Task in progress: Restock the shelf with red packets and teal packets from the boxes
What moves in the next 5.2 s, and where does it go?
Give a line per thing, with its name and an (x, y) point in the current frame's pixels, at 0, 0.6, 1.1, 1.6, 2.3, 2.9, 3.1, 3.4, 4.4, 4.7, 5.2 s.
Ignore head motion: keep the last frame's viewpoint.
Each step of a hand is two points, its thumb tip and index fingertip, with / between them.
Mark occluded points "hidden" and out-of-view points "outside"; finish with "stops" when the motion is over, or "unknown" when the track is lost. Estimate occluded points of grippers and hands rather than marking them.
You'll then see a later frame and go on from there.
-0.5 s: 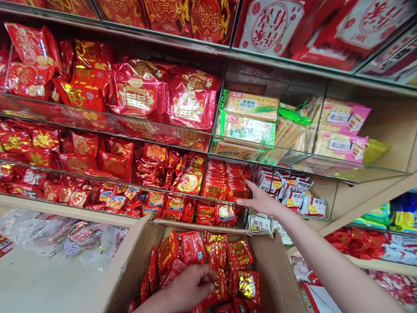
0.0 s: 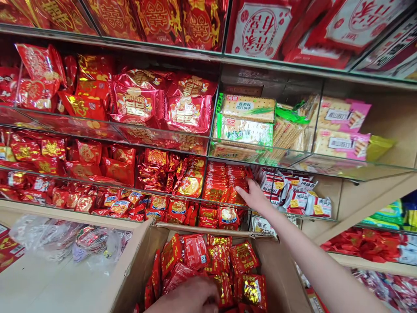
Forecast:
red and gold snack packets: hidden (220, 289) (223, 277) (224, 262) (223, 262) (256, 183) hidden hidden hidden hidden hidden
red and gold snack packets: hidden hidden hidden hidden hidden hidden hidden hidden (206, 257) (213, 261) (222, 256)
left hand: (214, 304)/(221, 303) outside (223, 257)/(220, 252) (218, 254)/(221, 246) (218, 263)/(216, 251) (216, 264)/(213, 262) (219, 273)/(215, 271) (217, 276)/(215, 274) (198, 260)/(200, 245) (212, 263)/(207, 251) (215, 261)/(214, 257)
right hand: (236, 188)/(242, 179) (236, 306)/(229, 310) (225, 275)/(221, 269) (231, 281)/(223, 267) (237, 266)/(235, 252) (267, 190)/(264, 180) (257, 183)/(254, 179) (251, 182)/(250, 181) (223, 283)/(220, 282) (220, 271)/(218, 256) (229, 261)/(226, 248)

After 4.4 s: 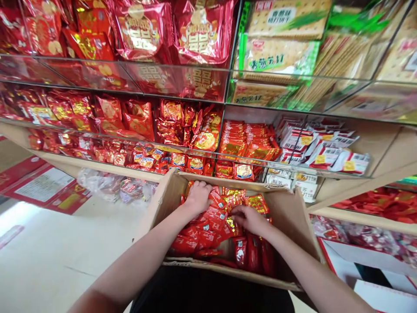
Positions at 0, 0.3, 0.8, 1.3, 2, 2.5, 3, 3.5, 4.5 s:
red and gold snack packets: (218, 199) (224, 200) (232, 195) (239, 195) (314, 146) (273, 130) hidden hidden hidden
left hand: (212, 201)/(213, 191) (223, 201)/(219, 193) (226, 196)/(226, 194) (233, 204)/(228, 182) (271, 149)/(275, 148) (273, 155)/(273, 144) (273, 153)/(268, 141) (269, 157)/(264, 140) (255, 163)/(266, 150)
right hand: (232, 217)/(230, 216) (230, 207)/(229, 198) (239, 199)/(237, 191) (246, 195)/(244, 189) (313, 153)/(332, 136) (280, 142)/(274, 144) unknown

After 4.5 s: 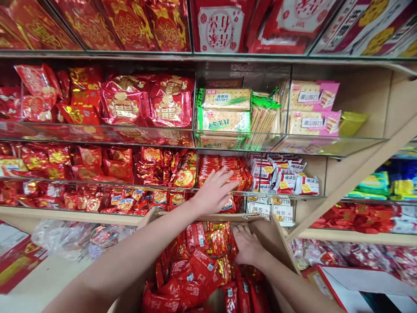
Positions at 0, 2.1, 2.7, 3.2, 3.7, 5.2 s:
red and gold snack packets: hidden hidden hidden (209, 248) (206, 247) (224, 181)
left hand: (231, 199)/(238, 186) (204, 265)/(209, 254) (195, 270)/(208, 258) (206, 250)/(208, 242) (195, 231)/(197, 241) (202, 242)/(204, 238)
right hand: (236, 265)/(234, 236) (214, 152)/(216, 147) (214, 170)/(214, 170) (208, 249)/(209, 250) (219, 234)/(221, 243) (229, 186)/(232, 182)

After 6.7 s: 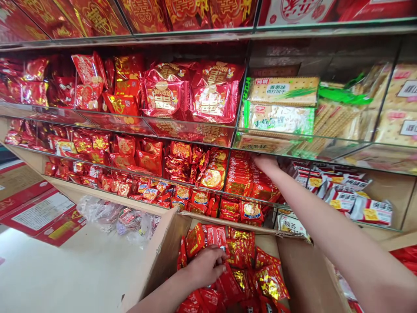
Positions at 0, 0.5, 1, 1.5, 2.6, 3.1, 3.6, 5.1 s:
red and gold snack packets: hidden hidden (230, 248) (228, 254) (228, 251) (234, 248) (233, 251) (255, 158)
left hand: (223, 268)/(227, 265) (222, 274)/(224, 269) (225, 248)/(227, 230) (222, 236)/(220, 244) (218, 231)/(217, 243) (220, 231)/(223, 238) (213, 229)/(218, 233) (226, 253)/(231, 257)
right hand: (249, 151)/(248, 149) (245, 252)/(230, 238) (244, 247)/(243, 251) (238, 238)/(237, 247) (241, 238)/(236, 242) (247, 235)/(242, 238) (237, 252)/(235, 241) (250, 159)/(251, 159)

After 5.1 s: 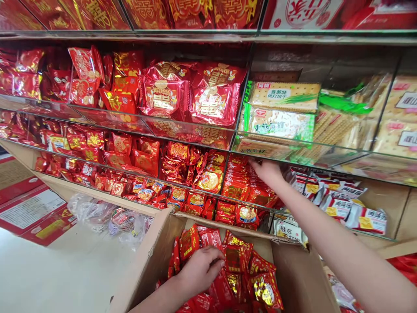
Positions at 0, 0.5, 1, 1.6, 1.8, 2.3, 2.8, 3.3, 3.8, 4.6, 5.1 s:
red and gold snack packets: (210, 239) (214, 247) (216, 251) (216, 247) (217, 245) (219, 250) (222, 249) (223, 241) (242, 211) hidden hidden
left hand: (221, 259)/(226, 262) (207, 254)/(214, 233) (212, 237)/(212, 245) (205, 232)/(207, 230) (198, 224)/(200, 228) (210, 231)/(214, 240) (209, 229)/(215, 241) (218, 244)/(215, 217) (210, 231)/(207, 214) (220, 257)/(223, 255) (215, 289)/(222, 271)
right hand: (249, 163)/(249, 163) (220, 252)/(218, 234) (217, 249)/(218, 246) (230, 233)/(225, 242) (236, 230)/(229, 237) (234, 233)/(227, 241) (238, 236)/(230, 242) (238, 252)/(239, 226) (252, 214)/(256, 203) (240, 159)/(243, 157) (228, 255)/(218, 250)

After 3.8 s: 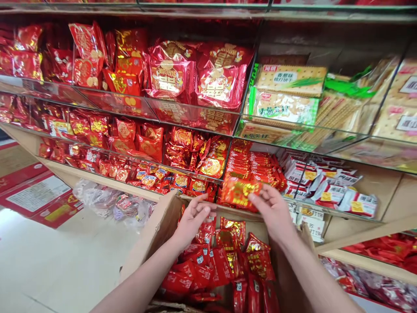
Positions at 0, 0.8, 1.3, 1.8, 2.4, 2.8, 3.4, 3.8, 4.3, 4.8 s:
left hand: (211, 210)/(208, 196) (220, 235)/(222, 233) (214, 262)/(221, 248) (223, 228)/(220, 229) (209, 213)/(210, 223) (209, 213)/(208, 221) (223, 235)/(225, 240) (212, 219)/(216, 221) (213, 216)/(215, 227) (213, 213)/(220, 223)
right hand: (251, 195)/(255, 186) (241, 148)/(243, 146) (228, 230)/(218, 226) (227, 226)/(229, 225) (234, 214)/(230, 223) (240, 216)/(230, 224) (226, 231)/(222, 229) (225, 236)/(224, 229) (237, 219)/(236, 228) (242, 218)/(239, 226)

